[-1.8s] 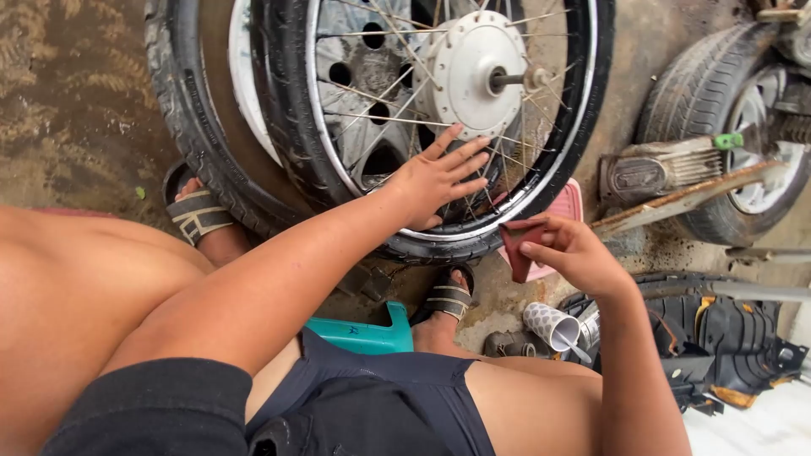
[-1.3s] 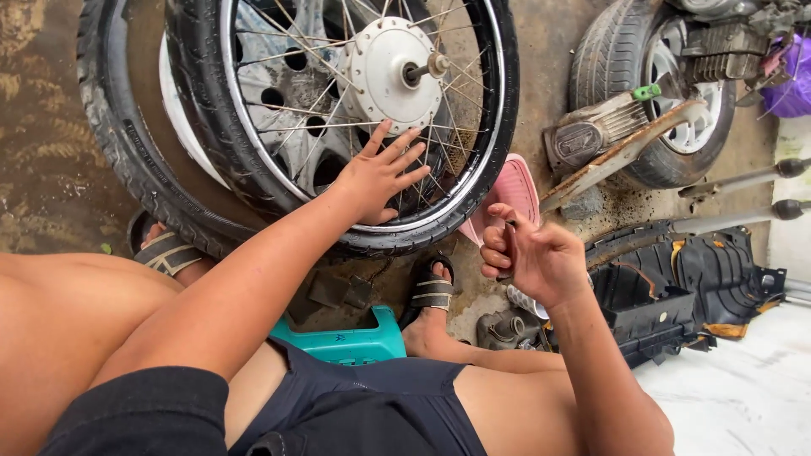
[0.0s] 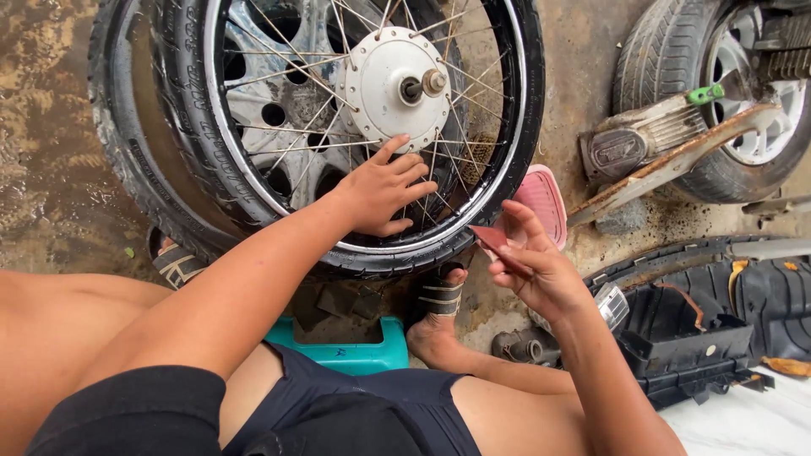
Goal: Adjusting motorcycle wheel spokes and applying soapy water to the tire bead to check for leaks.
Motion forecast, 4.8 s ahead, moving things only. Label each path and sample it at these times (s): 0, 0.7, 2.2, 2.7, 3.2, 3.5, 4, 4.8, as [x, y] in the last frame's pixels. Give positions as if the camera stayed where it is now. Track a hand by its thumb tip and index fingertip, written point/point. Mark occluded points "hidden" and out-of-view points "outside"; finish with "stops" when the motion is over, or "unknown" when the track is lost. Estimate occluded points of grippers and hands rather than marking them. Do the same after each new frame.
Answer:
reddish-brown sandpaper piece: [495, 244] [488, 247] [459, 221] [466, 214] [463, 222] [496, 218] [484, 205] hidden
right hand: [508, 252]/[509, 211] [469, 244]/[479, 254] [472, 224]/[457, 227] [480, 210]/[468, 216] [478, 219]/[465, 225] [513, 210]/[500, 211] [499, 204]/[485, 206] [482, 206]/[471, 214]

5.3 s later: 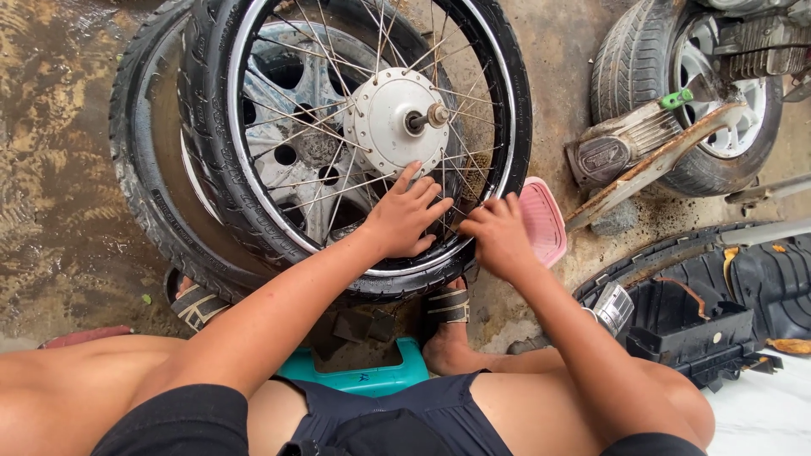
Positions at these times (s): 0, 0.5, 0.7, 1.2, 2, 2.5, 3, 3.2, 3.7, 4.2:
right hand: [474, 231]/[463, 236] [484, 230]/[473, 231] [477, 236]/[465, 240] [473, 237]/[464, 241] [484, 228]/[475, 229] [477, 237]/[468, 238] [466, 244]/[456, 246] [474, 237]/[461, 236] [473, 259]/[450, 244] [486, 245]/[462, 229]

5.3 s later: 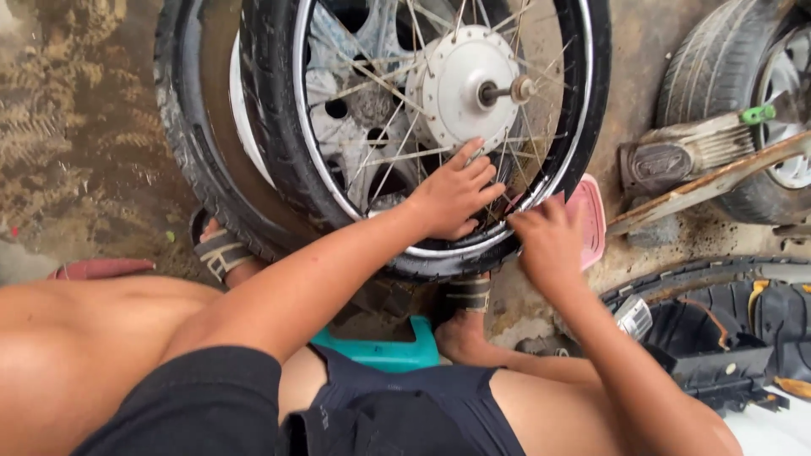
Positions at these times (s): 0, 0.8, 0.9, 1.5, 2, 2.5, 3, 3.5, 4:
reddish-brown sandpaper piece: [532, 212] [550, 211] [540, 220] hidden hidden hidden hidden hidden hidden
right hand: [529, 230]/[509, 219] [522, 232]/[515, 216] [507, 243]/[498, 231] [535, 239]/[516, 217] [521, 251]/[511, 217] [515, 244]/[510, 218] [518, 240]/[511, 222] [522, 239]/[513, 216] [508, 250]/[497, 227]

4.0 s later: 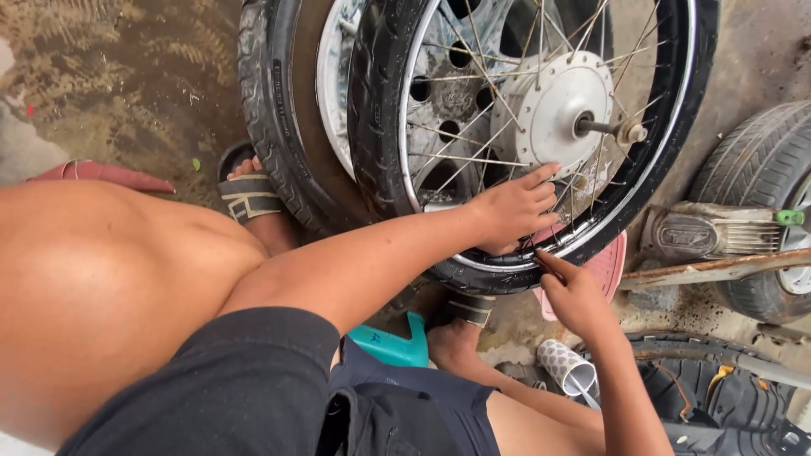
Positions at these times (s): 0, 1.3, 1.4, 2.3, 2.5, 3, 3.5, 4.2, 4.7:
right hand: [539, 279]/[531, 253] [546, 278]/[530, 258] [565, 271]/[552, 253] [536, 273]/[534, 261] [529, 274]/[526, 264] [536, 272]/[528, 263] [538, 268]/[530, 262] [569, 273]/[564, 255] [578, 265]/[569, 261]

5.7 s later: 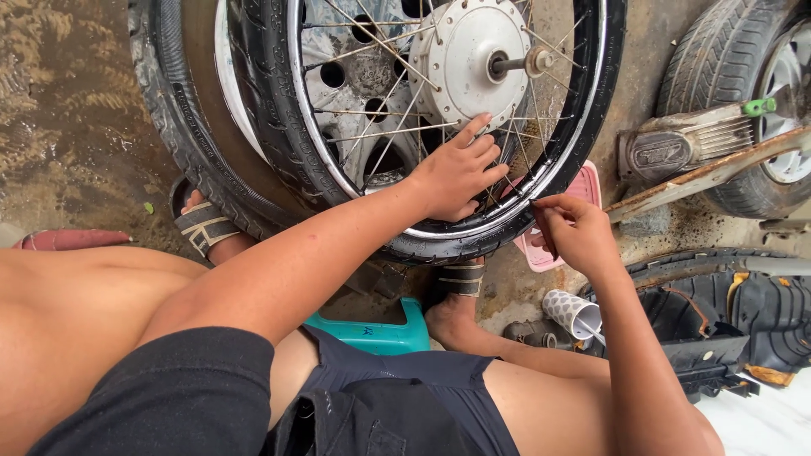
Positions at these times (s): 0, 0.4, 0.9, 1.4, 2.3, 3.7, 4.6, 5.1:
reddish-brown sandpaper piece: [545, 229] [538, 201] [538, 207] [536, 214] [492, 221] [509, 214] [514, 208] [586, 184]
right hand: [545, 214]/[531, 206] [534, 211]/[530, 186] [530, 221]/[527, 202] [529, 227]/[526, 207] [498, 230]/[486, 215] [515, 223]/[516, 217] [520, 219]/[521, 217] [584, 186]/[587, 170]

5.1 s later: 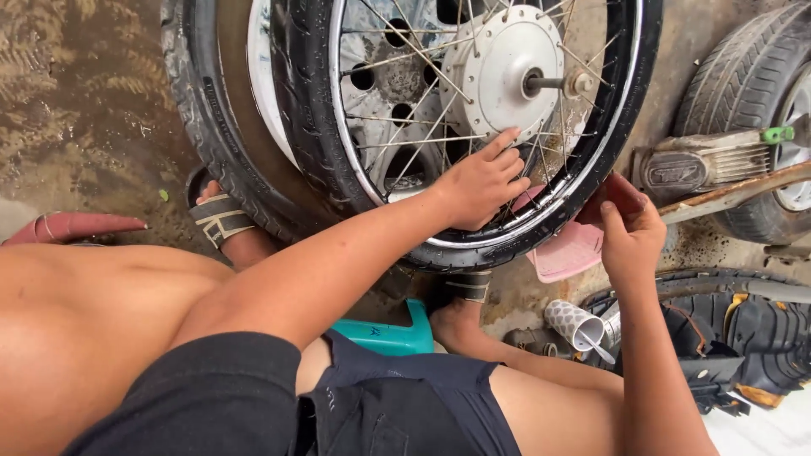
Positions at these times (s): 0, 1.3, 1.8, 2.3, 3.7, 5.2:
reddish-brown sandpaper piece: [608, 203] [602, 232] [544, 188] [524, 190] [514, 232] hidden
left hand: [498, 207]/[521, 179] [608, 237]/[591, 205] [541, 203]/[537, 178] [524, 203]/[523, 188] [506, 236]/[509, 233] [524, 238]/[559, 201]
right hand: [606, 205]/[610, 189] [590, 240]/[609, 209] [588, 222]/[589, 217] [540, 209]/[530, 214] [580, 175]/[571, 174] [591, 162]/[592, 178]

